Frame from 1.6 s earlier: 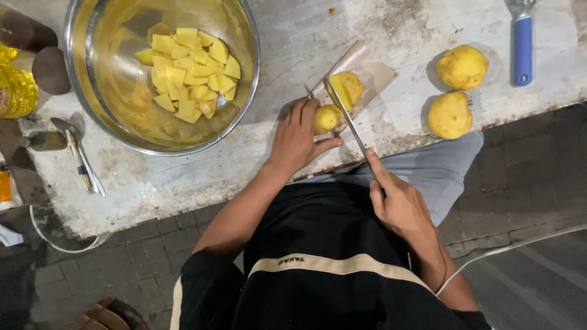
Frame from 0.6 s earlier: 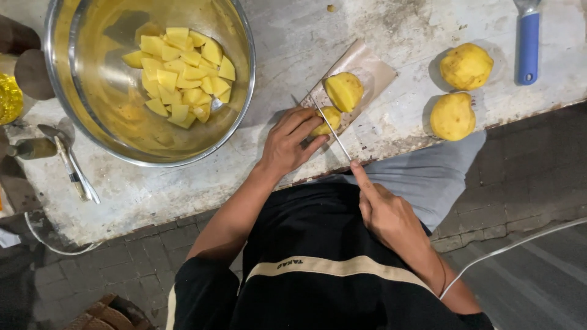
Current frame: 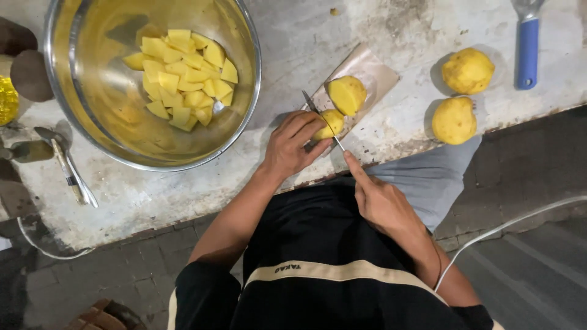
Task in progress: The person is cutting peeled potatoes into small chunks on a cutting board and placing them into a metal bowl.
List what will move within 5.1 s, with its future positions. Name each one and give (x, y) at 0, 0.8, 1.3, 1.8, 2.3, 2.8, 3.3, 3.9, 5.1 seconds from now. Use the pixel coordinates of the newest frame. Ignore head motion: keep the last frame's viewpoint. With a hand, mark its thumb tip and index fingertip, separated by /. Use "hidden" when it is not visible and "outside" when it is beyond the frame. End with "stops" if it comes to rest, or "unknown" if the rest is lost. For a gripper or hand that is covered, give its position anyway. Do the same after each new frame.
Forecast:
kitchen knife: (332, 133) (366, 173) (389, 152) (364, 148) (370, 148) (404, 130) (385, 140) (356, 140) (334, 116)
peeled potato half: (328, 125) (332, 121) (331, 121) (157, 73) (165, 85) (174, 85) stops
peeled potato half: (347, 94) (347, 94) (347, 94) (347, 94) (347, 94) (352, 99) (335, 110) (329, 114) (329, 107)
left hand: (330, 136)/(326, 126) (340, 145)/(347, 131) (339, 132)/(335, 113) (171, 79)/(138, 56) (168, 84)/(148, 65) (351, 123)/(376, 89) (329, 118)/(341, 117) (337, 128)/(335, 114) (330, 111)/(330, 104)
right hand: (359, 190)/(345, 153) (407, 227)/(390, 192) (401, 202)/(409, 167) (379, 194)/(383, 160) (382, 195)/(387, 161) (400, 187)/(419, 156) (391, 194)/(400, 161) (376, 193)/(370, 158) (360, 172)/(344, 137)

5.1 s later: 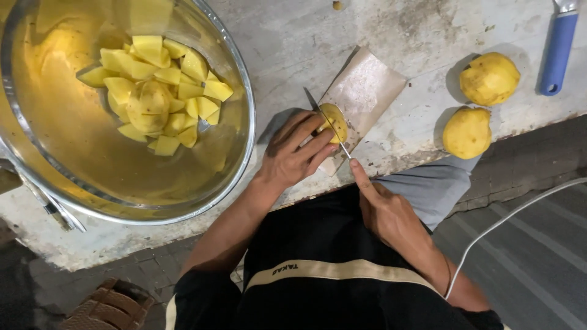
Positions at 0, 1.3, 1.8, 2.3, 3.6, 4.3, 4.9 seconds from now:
kitchen knife: (338, 136) (416, 188) (364, 160) (371, 164) (344, 158) (355, 175) (425, 171)
thin brown cutting board: (356, 103) (345, 106) (320, 112) (310, 119) stops
peeled potato half: (331, 123) (342, 146) (338, 148) (334, 155) (339, 149) (347, 151) (340, 154)
left hand: (335, 142)/(335, 133) (348, 159)/(351, 138) (357, 161)/(333, 141) (341, 168)/(334, 146) (341, 167)/(338, 155) (355, 177)/(362, 159) (357, 173)/(349, 142)
right hand: (366, 197)/(350, 163) (420, 237)/(428, 203) (387, 217)/(378, 187) (392, 220)/(389, 190) (380, 214)/(364, 184) (380, 217)/(364, 183) (431, 225)/(441, 199)

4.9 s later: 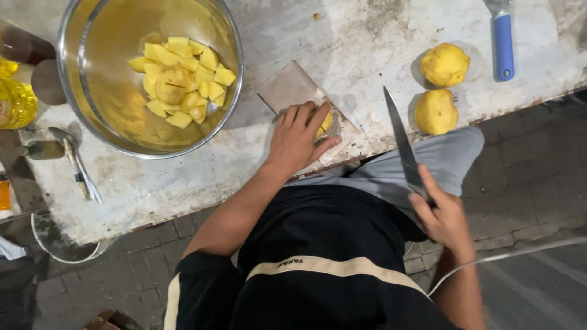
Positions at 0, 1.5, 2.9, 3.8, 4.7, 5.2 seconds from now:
kitchen knife: (405, 147) (350, 138) (345, 144) (349, 145) (332, 138) (331, 138)
peeled potato half: (323, 123) (168, 91) hidden (210, 100) stops
potato wedge: hidden hidden hidden (303, 130) (311, 116) (314, 107)
left hand: (338, 139)/(328, 106) (175, 91)/(148, 77) (197, 102)/(174, 86) (307, 132)/(309, 122) (315, 124)/(318, 119) (317, 118)/(319, 117)
right hand: (417, 201)/(422, 171) (371, 185)/(369, 145) (363, 188)/(361, 149) (371, 192)/(365, 156) (368, 187)/(353, 156) (368, 189)/(352, 156)

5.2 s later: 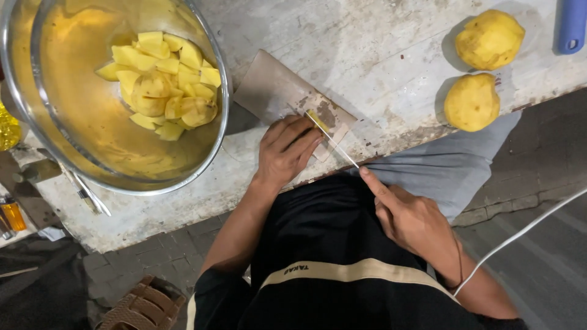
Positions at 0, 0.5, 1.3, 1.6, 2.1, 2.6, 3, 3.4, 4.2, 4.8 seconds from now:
kitchen knife: (339, 148) (337, 147) (336, 142) (338, 148) (338, 158) (335, 152) (334, 152) (339, 156) (389, 153) (376, 132)
potato wedge: (316, 121) (316, 120) (319, 117) (318, 117) (317, 120) (311, 121) (315, 123) (319, 118) (325, 100) (245, 67)
left hand: (321, 134)/(324, 133) (320, 130)/(323, 129) (318, 139)/(320, 135) (315, 140)/(318, 140) (317, 141)/(319, 140) (315, 139)/(318, 139) (315, 137)/(318, 138) (317, 141)/(323, 137) (319, 120)/(326, 97) (223, 167)/(219, 209)
right hand: (383, 205)/(363, 172) (381, 201)/(357, 168) (377, 196)/(359, 159) (378, 205)/(359, 168) (375, 215)/(355, 172) (376, 210)/(356, 174) (370, 209)/(352, 172) (379, 207)/(358, 171) (408, 201)/(407, 170) (398, 185)/(399, 149)

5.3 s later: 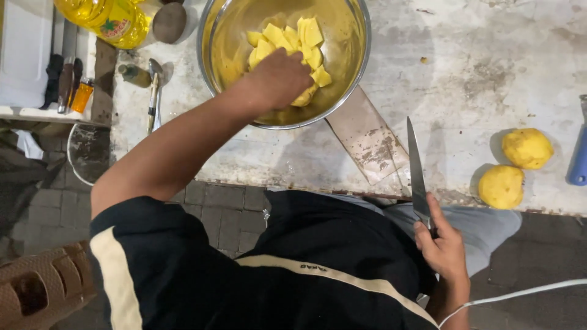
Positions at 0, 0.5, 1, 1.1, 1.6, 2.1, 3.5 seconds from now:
kitchen knife: (417, 174) (418, 177) (424, 172) (428, 168) (399, 166) (397, 163) (392, 174)
small potato chunk: hidden hidden (345, 92) (384, 141) (387, 142) (391, 139) hidden
left hand: (287, 95)/(297, 91) (301, 99)/(310, 72) (366, 109)/(355, 77) (398, 169)/(395, 128) (389, 153)/(388, 131) (387, 142)/(391, 136) (381, 154)/(383, 152)
right hand: (419, 225)/(430, 194) (419, 227)/(432, 195) (422, 223)/(435, 193) (426, 221)/(438, 193) (411, 225)/(413, 197) (414, 221)/(411, 189) (411, 227)/(405, 190)

